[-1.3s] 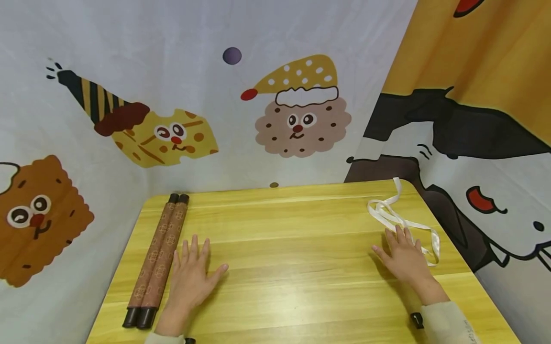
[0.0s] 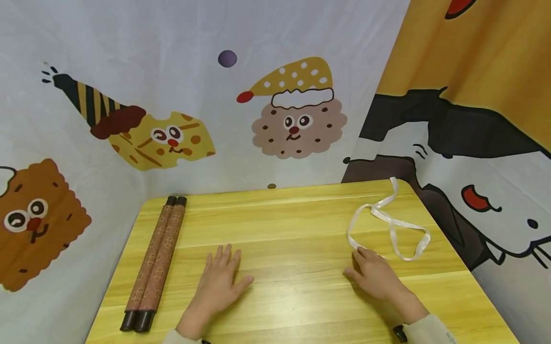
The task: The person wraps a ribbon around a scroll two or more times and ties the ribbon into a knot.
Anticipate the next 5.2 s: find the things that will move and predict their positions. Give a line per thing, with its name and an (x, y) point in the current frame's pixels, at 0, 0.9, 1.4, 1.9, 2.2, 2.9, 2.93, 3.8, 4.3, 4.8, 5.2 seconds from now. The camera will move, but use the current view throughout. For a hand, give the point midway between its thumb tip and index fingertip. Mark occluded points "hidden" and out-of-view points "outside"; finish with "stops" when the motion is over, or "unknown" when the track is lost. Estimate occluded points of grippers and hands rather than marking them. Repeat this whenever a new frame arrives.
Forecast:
white satin ribbon: (393, 226) (380, 232) (369, 241) (367, 241) (365, 243) (350, 243) (350, 242) (336, 246) (333, 251) (329, 255) (326, 254)
left hand: (247, 265) (292, 285) (299, 293) (294, 293) (287, 288) (262, 288) (262, 289) (244, 275) (229, 260) (213, 257) (212, 260)
right hand: (352, 263) (319, 286) (303, 305) (307, 299) (314, 275) (319, 262) (320, 261) (344, 246) (357, 246) stops

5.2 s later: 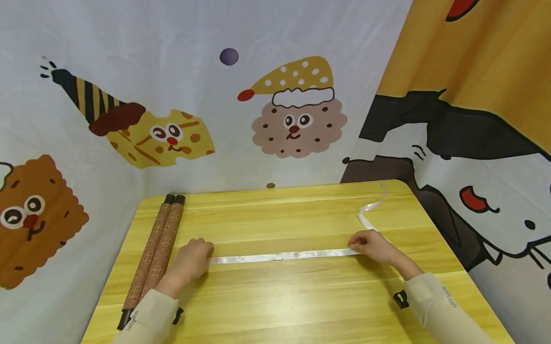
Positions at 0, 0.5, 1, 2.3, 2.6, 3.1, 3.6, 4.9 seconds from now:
left hand: (210, 259) (232, 278) (225, 278) (200, 251) (182, 240) (164, 246) (160, 252) (159, 253)
right hand: (352, 247) (347, 249) (344, 265) stops

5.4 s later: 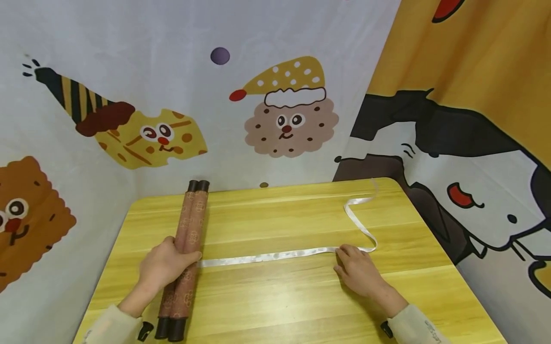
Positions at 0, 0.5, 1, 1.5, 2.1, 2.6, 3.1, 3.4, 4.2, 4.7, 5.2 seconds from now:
brown rolled scroll: (187, 253) (227, 261) (248, 266) (268, 268) (279, 270) stops
white satin ribbon: (308, 251) (304, 253) (297, 254) stops
left hand: (190, 251) (231, 257) (252, 264) (271, 269) (278, 262) (281, 260) (281, 261) (270, 256) (259, 265) (251, 265) (240, 266)
right hand: (338, 260) (331, 262) (322, 262) (318, 263) (319, 262) (319, 263) (319, 263) (319, 264) (319, 265) (326, 264) (337, 260)

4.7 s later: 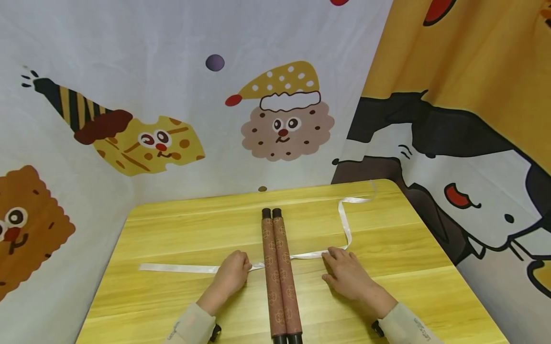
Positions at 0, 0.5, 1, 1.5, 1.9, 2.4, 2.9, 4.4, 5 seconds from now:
left hand: (250, 269) (238, 270) (224, 269) (217, 272) (216, 273) (216, 274) (217, 276) (246, 275) (248, 267)
right hand: (324, 266) (335, 262) (347, 260) (359, 256) (360, 259) (370, 263) (384, 266) (331, 261) (331, 258)

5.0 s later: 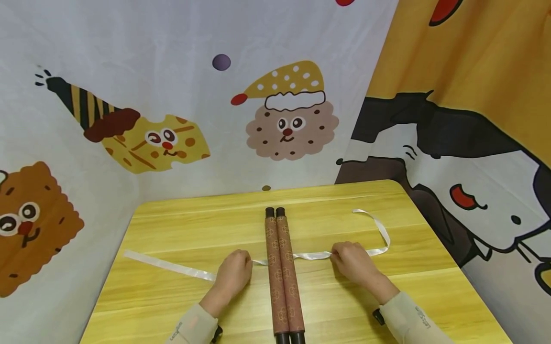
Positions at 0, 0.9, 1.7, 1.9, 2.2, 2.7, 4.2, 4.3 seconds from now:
white satin ribbon: (295, 256) (295, 256) (295, 257) (296, 257) (296, 256) (296, 256) (283, 249) (284, 249)
right hand: (334, 257) (340, 247) (338, 240) (337, 238) (334, 237) (320, 235) (275, 237) (273, 237)

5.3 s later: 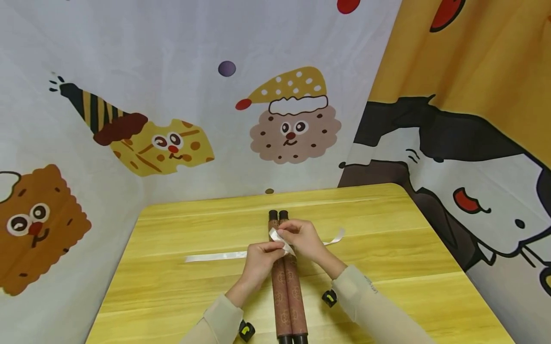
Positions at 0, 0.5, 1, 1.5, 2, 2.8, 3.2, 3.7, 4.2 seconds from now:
right hand: (279, 233) (287, 250) (291, 254) (300, 260) (300, 264) (344, 249) (330, 243) (287, 254) (286, 252)

